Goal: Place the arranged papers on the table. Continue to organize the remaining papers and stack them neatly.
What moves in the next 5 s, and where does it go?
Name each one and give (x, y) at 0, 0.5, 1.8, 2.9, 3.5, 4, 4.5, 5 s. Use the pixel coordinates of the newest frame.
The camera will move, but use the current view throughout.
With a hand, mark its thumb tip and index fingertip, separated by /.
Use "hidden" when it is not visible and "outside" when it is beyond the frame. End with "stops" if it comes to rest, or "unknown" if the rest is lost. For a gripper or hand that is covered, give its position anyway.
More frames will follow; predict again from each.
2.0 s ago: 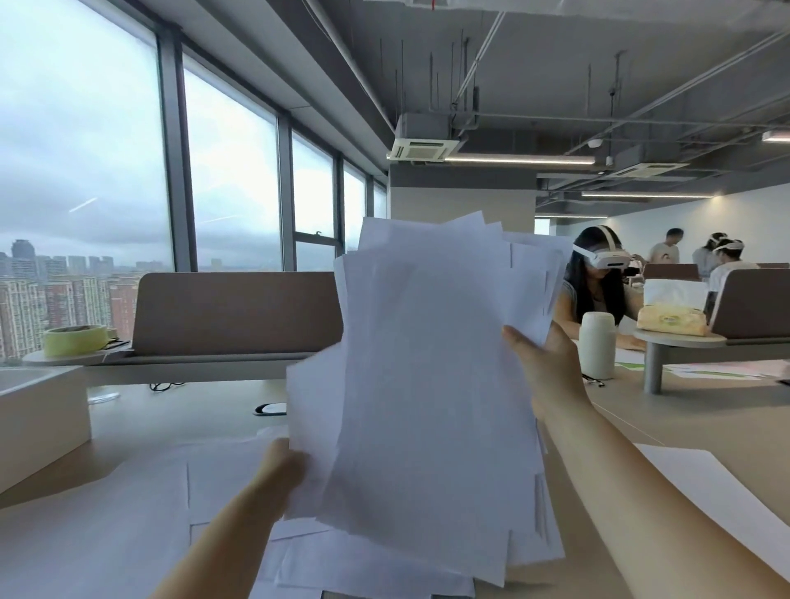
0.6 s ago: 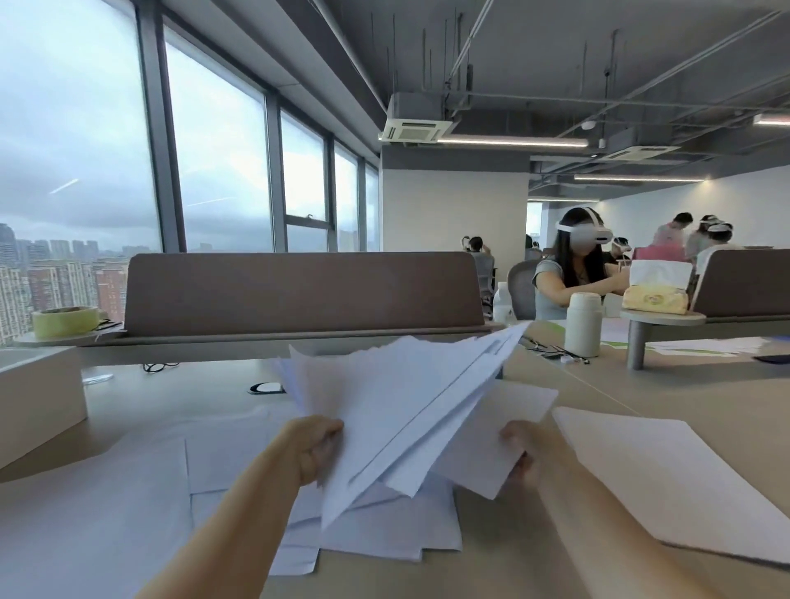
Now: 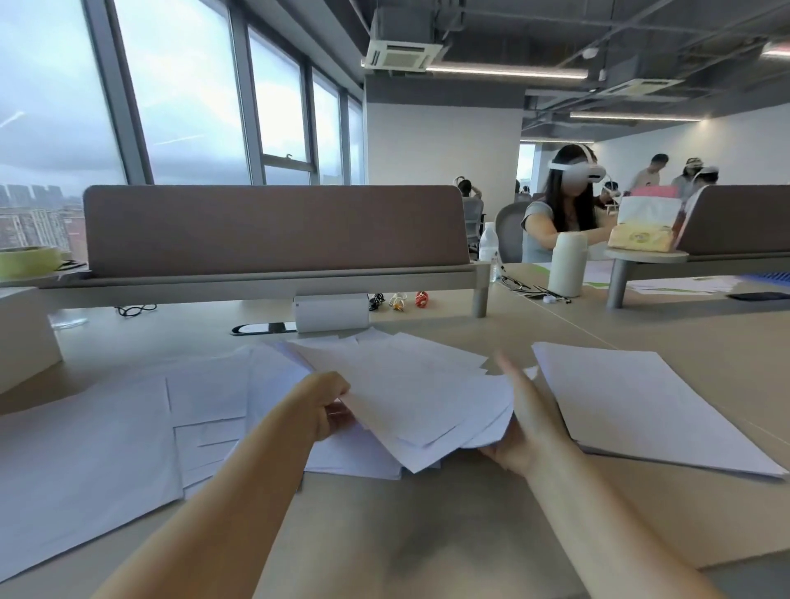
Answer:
stack of white paper sheets: (413, 395) (420, 368) (379, 281) (385, 322) (391, 322) (497, 318) (603, 370) (596, 398)
left hand: (347, 395)/(351, 395) (356, 375)/(372, 381) (324, 247)/(318, 244) (307, 281)/(306, 274) (327, 361)/(326, 355) (442, 373)/(447, 379) (564, 395)/(568, 407) (560, 410)/(543, 421)
right hand: (488, 355)/(460, 372) (471, 383)/(462, 368) (429, 265)/(437, 241) (442, 277)/(451, 273) (445, 366)/(443, 353) (587, 360)/(574, 360) (723, 389)/(728, 380) (668, 399)/(682, 380)

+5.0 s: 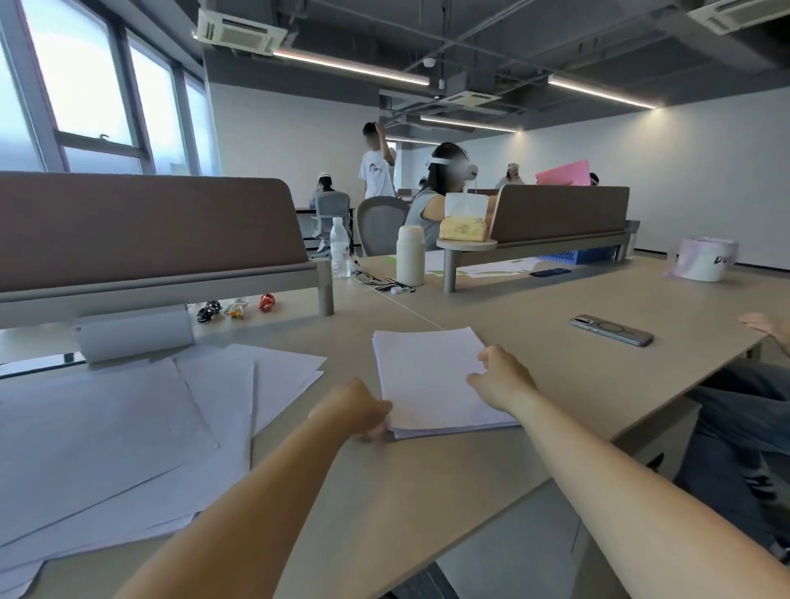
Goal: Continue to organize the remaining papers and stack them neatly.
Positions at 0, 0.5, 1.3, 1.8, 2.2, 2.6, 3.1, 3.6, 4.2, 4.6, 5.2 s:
bunch of loose white paper sheets: (123, 438) (123, 438) outside outside outside (3, 503) (35, 504) (36, 508) (103, 465) (74, 468) (40, 478)
left hand: (383, 403)/(368, 416) (162, 405)/(149, 416) outside outside outside outside outside outside outside outside outside
right hand: (470, 374)/(482, 354) (274, 400)/(308, 381) (168, 454)/(234, 383) (146, 412)/(211, 366) (126, 434)/(186, 417) (180, 428)/(189, 410) (183, 422)/(179, 430) (141, 427)/(141, 445) (228, 409)/(217, 411) (200, 394)/(200, 390) (162, 421)/(155, 419)

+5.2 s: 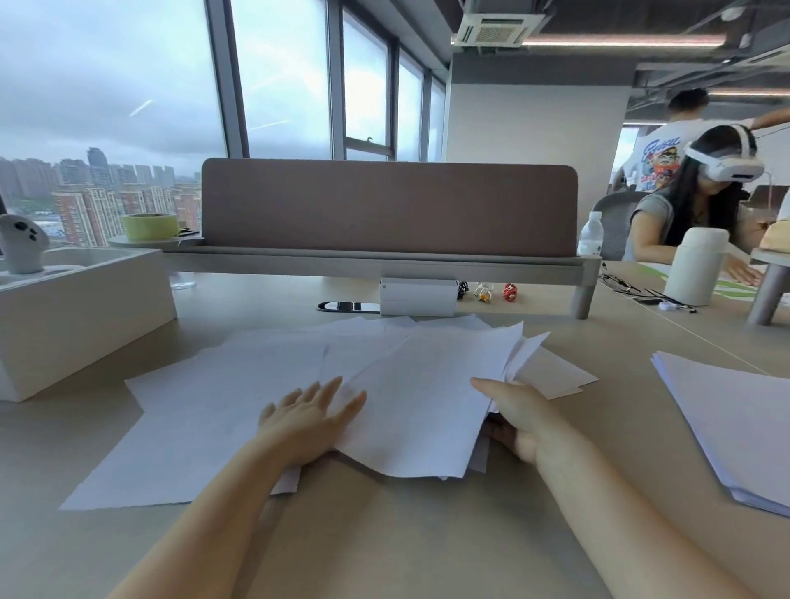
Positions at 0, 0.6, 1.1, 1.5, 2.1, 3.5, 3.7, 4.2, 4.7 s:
bunch of loose white paper sheets: (401, 398) (399, 394) (408, 397) (410, 382) (400, 400) (409, 392) (417, 395) (449, 394) (436, 412)
left hand: (357, 397)/(339, 372) (310, 380)/(278, 370) (340, 408)/(343, 390) (361, 395)/(320, 386) (315, 397)/(322, 384) (332, 378)/(311, 372) (347, 369)/(338, 371) (339, 435)/(308, 375) (331, 390)/(310, 385)
right hand: (467, 381)/(462, 378) (481, 409)/(469, 388) (479, 384)/(481, 372) (485, 375)/(472, 371) (467, 389)/(461, 379) (444, 394)/(437, 383) (445, 401)/(438, 379) (536, 393)/(524, 380) (514, 418)/(505, 407)

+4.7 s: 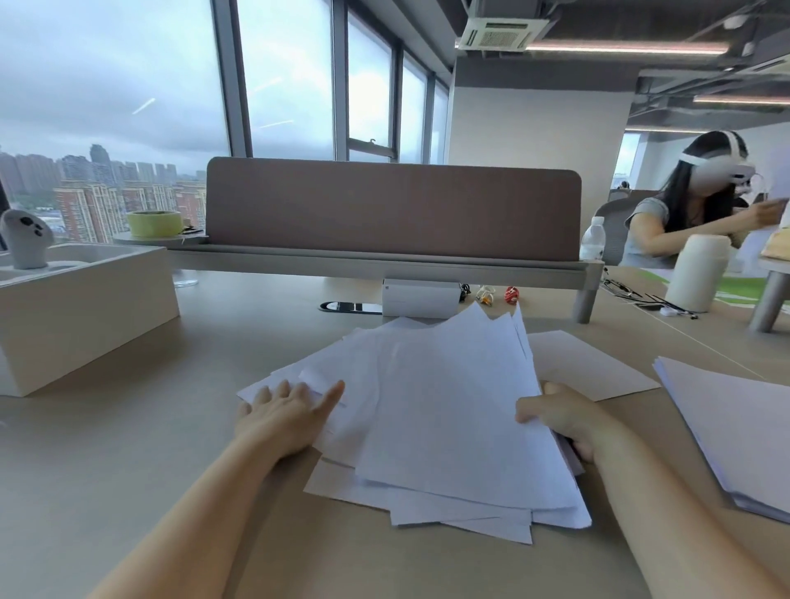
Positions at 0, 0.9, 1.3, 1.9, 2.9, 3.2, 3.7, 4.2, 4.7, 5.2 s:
bunch of loose white paper sheets: (438, 414) (405, 431) (402, 431) (404, 430) (416, 423) (434, 386) (428, 403) (414, 415) (398, 402) (410, 402)
left hand: (333, 390)/(312, 385) (339, 386)/(282, 366) (344, 382)/(289, 366) (344, 376)/(295, 368) (368, 373)/(331, 359) (335, 356)/(303, 355) (345, 366)/(356, 377) (340, 412)/(345, 394) (318, 397)/(321, 394) (338, 387)/(346, 380)
right hand: (517, 420)/(508, 410) (498, 389)/(529, 376) (480, 372)/(499, 367) (480, 386)/(511, 384) (475, 402)/(470, 404) (493, 404)/(486, 401) (493, 399)/(482, 395) (521, 356)/(508, 378) (525, 356)/(525, 379) (482, 358)/(482, 363)

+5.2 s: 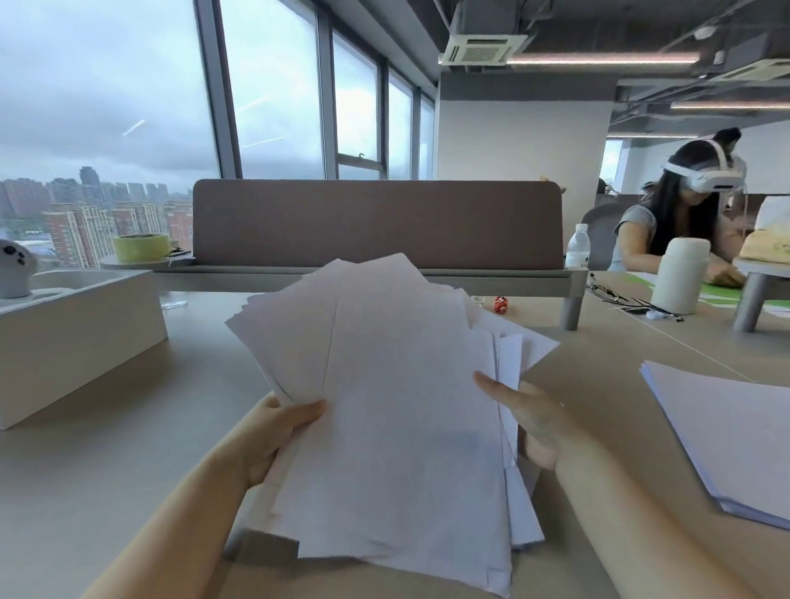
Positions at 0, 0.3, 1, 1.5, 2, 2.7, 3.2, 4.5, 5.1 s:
bunch of loose white paper sheets: (397, 420) (406, 352) (413, 267) (419, 238) (426, 189) (412, 300) (412, 446) (430, 259) (416, 257)
left hand: (326, 407)/(333, 400) (346, 369)/(344, 359) (347, 279)/(326, 263) (358, 256)/(358, 223) (353, 212)/(358, 173) (337, 267)/(337, 252) (336, 401)/(331, 406) (366, 276)/(340, 252) (359, 274)/(297, 242)
right hand: (466, 373)/(469, 377) (472, 347)/(488, 311) (499, 247)/(508, 220) (497, 252)/(500, 227) (511, 236)/(506, 215) (486, 257)/(483, 249) (480, 397)/(496, 385) (512, 248)/(518, 220) (487, 248)/(507, 229)

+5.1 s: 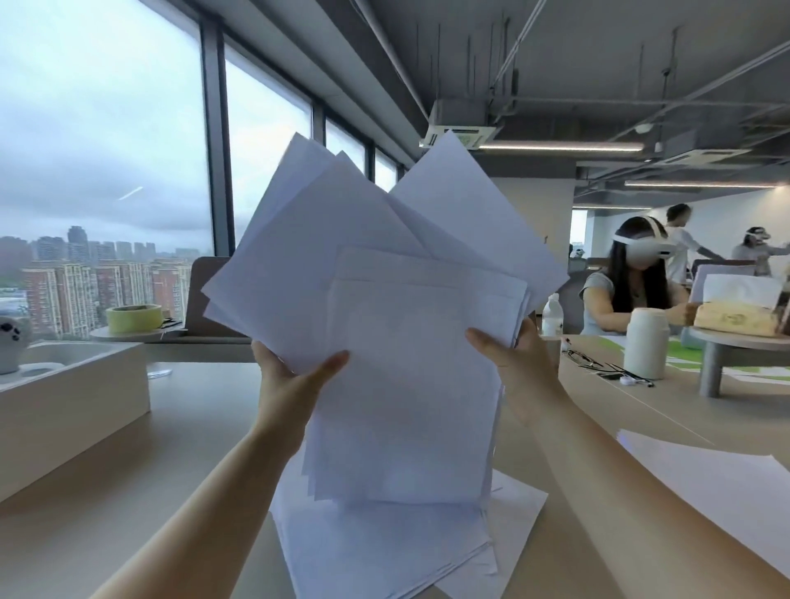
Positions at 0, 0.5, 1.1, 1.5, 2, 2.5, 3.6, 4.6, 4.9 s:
bunch of loose white paper sheets: (401, 340) (402, 349) (405, 357) (403, 362) (398, 373) (405, 384) (405, 383) (406, 398) (442, 380)
left hand: (349, 357)/(293, 325) (340, 339)/(247, 302) (270, 305)/(259, 298) (269, 299)/(261, 294) (272, 292)/(273, 283) (352, 334)/(328, 336) (338, 337)/(331, 320) (345, 465)/(347, 464) (379, 443)/(383, 432)
right hand: (463, 333)/(481, 313) (481, 320)/(516, 298) (508, 310)/(505, 317) (501, 309)/(502, 311) (472, 318)/(480, 311) (461, 337)/(471, 316) (461, 350)/(472, 346) (470, 471)/(461, 461) (522, 448)/(514, 440)

